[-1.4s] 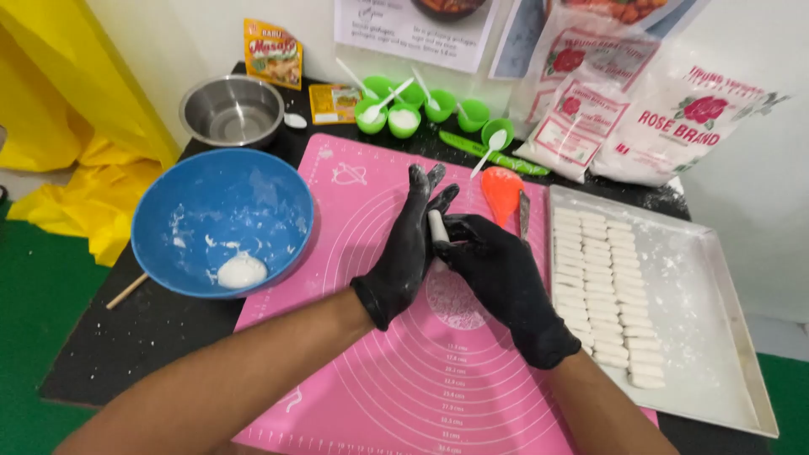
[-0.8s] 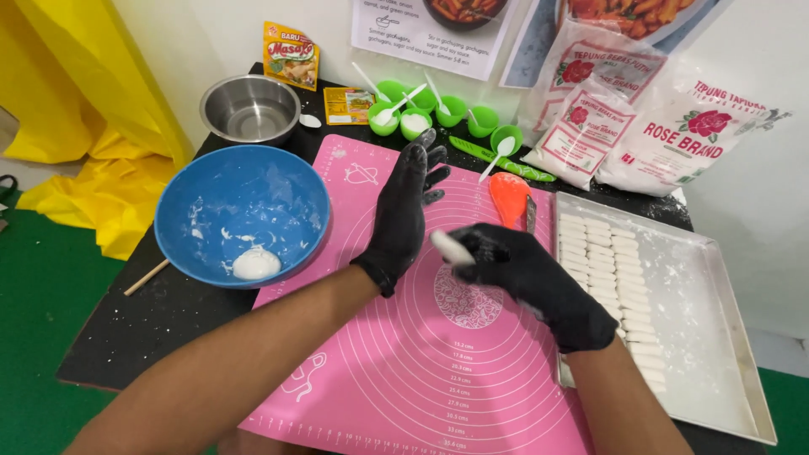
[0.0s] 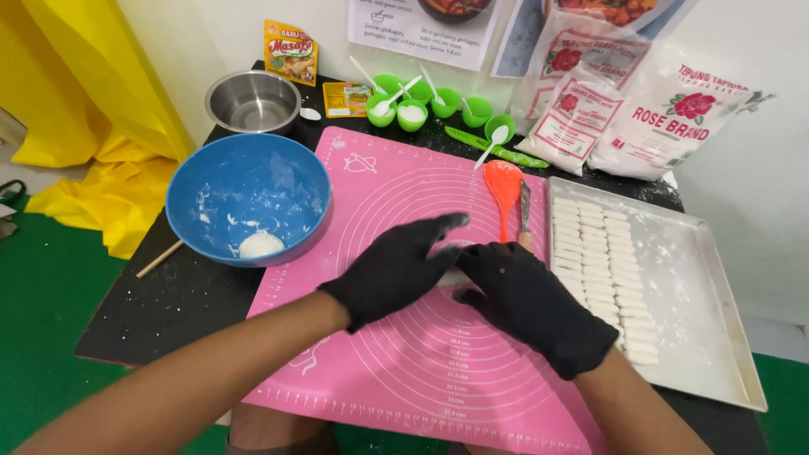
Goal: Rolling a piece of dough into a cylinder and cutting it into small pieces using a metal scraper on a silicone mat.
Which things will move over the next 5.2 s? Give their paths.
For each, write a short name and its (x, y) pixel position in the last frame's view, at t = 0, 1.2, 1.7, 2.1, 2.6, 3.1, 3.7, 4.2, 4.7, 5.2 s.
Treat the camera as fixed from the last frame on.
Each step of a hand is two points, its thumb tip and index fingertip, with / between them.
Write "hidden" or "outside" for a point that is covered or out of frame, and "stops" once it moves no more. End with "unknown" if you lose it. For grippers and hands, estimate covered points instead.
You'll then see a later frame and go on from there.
white dough piece: (453, 252) hidden hidden hidden hidden hidden (442, 255) (442, 267) (443, 269) hidden
left hand: (460, 251)/(469, 217) (437, 331)/(451, 287) (445, 329)/(442, 266) (451, 313)/(445, 257) (442, 318)/(434, 259) (443, 339)/(434, 271) (445, 288)/(446, 239) (449, 286)/(445, 253) (445, 298)/(450, 250) (439, 323)/(447, 280)
right hand: (458, 297)/(453, 264) (454, 323)/(446, 278) (441, 306)/(443, 255) (445, 298)/(445, 248) (437, 301)/(436, 250) (423, 325)/(434, 261) (441, 288)/(445, 242) (448, 288)/(449, 256) (439, 302)/(445, 255) (440, 323)/(448, 277)

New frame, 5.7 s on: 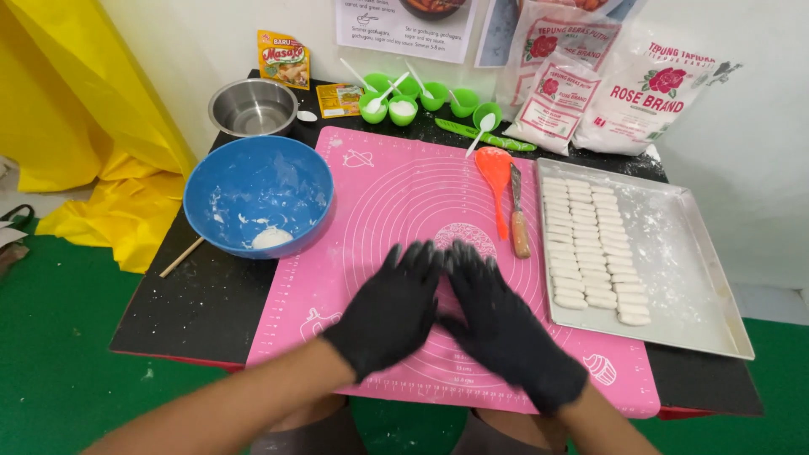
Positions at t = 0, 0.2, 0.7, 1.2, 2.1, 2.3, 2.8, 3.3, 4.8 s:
left hand: (433, 302)/(441, 260) (438, 293)/(441, 252) (428, 282)/(441, 243) (419, 303)/(439, 259) (429, 299)/(441, 259) (431, 336)/(440, 288) (437, 342)/(438, 297) (447, 331)/(441, 277) (444, 309)/(435, 257)
right hand: (434, 314)/(439, 261) (425, 319)/(443, 257) (435, 300)/(445, 248) (438, 301)/(442, 258) (441, 303)/(442, 260) (436, 333)/(438, 285) (432, 337)/(435, 285) (441, 327)/(443, 274) (436, 308)/(440, 259)

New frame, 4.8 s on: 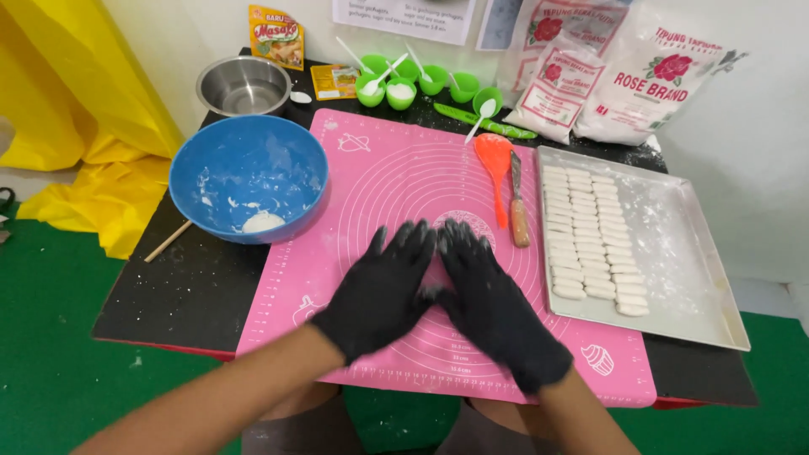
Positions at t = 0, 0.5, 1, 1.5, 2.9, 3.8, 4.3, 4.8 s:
white dough piece: hidden hidden (437, 238) hidden (438, 255) stops
left hand: (441, 293)/(432, 240) (430, 287)/(431, 232) (430, 270)/(435, 220) (429, 265)/(437, 217) (434, 327)/(432, 266) (426, 295)/(433, 244) (425, 315)/(436, 260) (426, 328)/(431, 266)
right hand: (432, 292)/(436, 242) (428, 284)/(436, 235) (434, 269)/(442, 227) (438, 266)/(444, 222) (431, 332)/(441, 270) (424, 303)/(435, 247) (427, 328)/(438, 266) (439, 334)/(455, 269)

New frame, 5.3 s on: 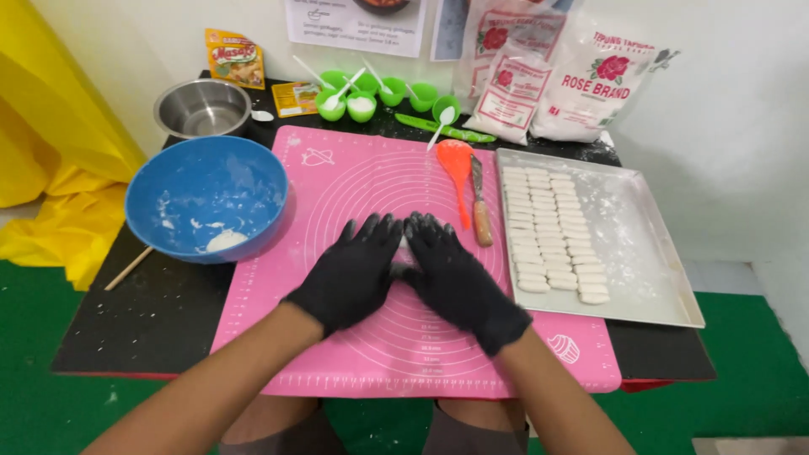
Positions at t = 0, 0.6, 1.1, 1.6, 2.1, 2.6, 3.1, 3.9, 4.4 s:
white dough piece: (403, 243) (400, 239) (398, 235) (398, 235) (397, 249) (397, 254) (392, 250) (394, 272) (394, 243)
left hand: (391, 272)/(400, 228) (395, 295)/(400, 248) (394, 251)/(398, 216) (393, 263)/(396, 218) (401, 307)/(399, 257) (391, 331)/(396, 276) (387, 305)/(387, 254) (388, 342)/(390, 281) (391, 267)/(390, 226)
right hand: (398, 271)/(404, 227) (403, 297)/(404, 247) (400, 269)/(400, 223) (396, 277)/(402, 227) (394, 321)/(401, 259) (394, 348)/(403, 276) (386, 325)/(394, 259) (385, 349)/(397, 282) (392, 269)/(393, 224)

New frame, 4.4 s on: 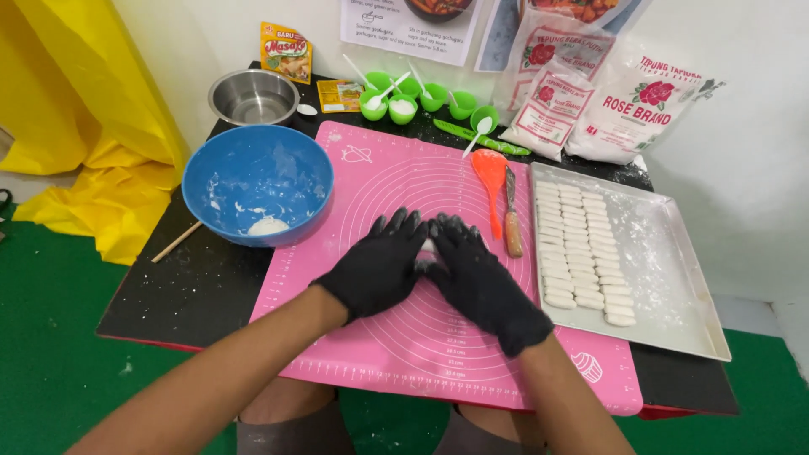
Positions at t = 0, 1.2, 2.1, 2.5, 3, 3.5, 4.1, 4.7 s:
left hand: (424, 268)/(425, 229) (425, 322)/(428, 267) (431, 317)/(429, 262) (422, 294)/(427, 245) (423, 293)/(429, 244) (426, 314)/(430, 263) (416, 321)/(428, 272) (420, 312)/(430, 268)
right hand: (424, 271)/(428, 227) (419, 325)/(432, 273) (426, 321)/(434, 269) (424, 295)/(435, 253) (423, 300)/(436, 253) (420, 317)/(437, 268) stops

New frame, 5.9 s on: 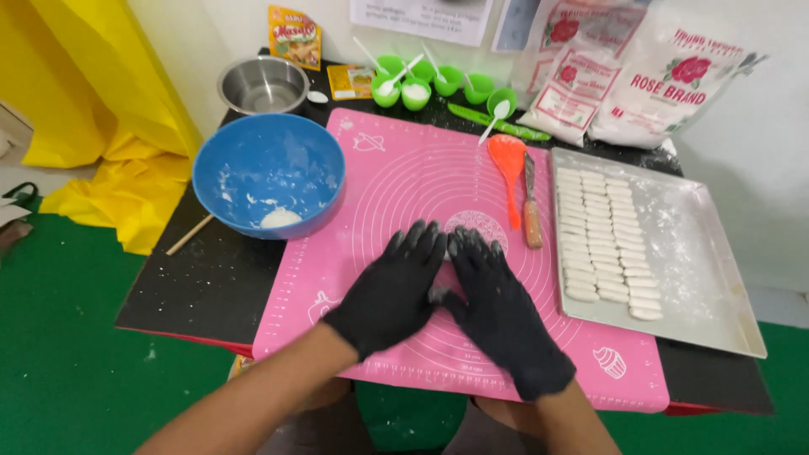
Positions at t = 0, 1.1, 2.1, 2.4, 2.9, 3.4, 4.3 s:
white dough piece: hidden hidden (450, 277) (451, 274) (451, 267) (452, 261) hidden
left hand: (439, 289)/(445, 237) (448, 292)/(453, 245) (449, 344)/(448, 284) (441, 310)/(448, 257) (443, 290)/(449, 242) (447, 298)/(451, 247) (441, 311)/(443, 256)
right hand: (440, 291)/(451, 240) (444, 295)/(455, 247) (443, 343)/(455, 282) (437, 316)/(454, 260) (441, 295)/(454, 246) (447, 301)/(458, 252) (438, 313)/(451, 260)

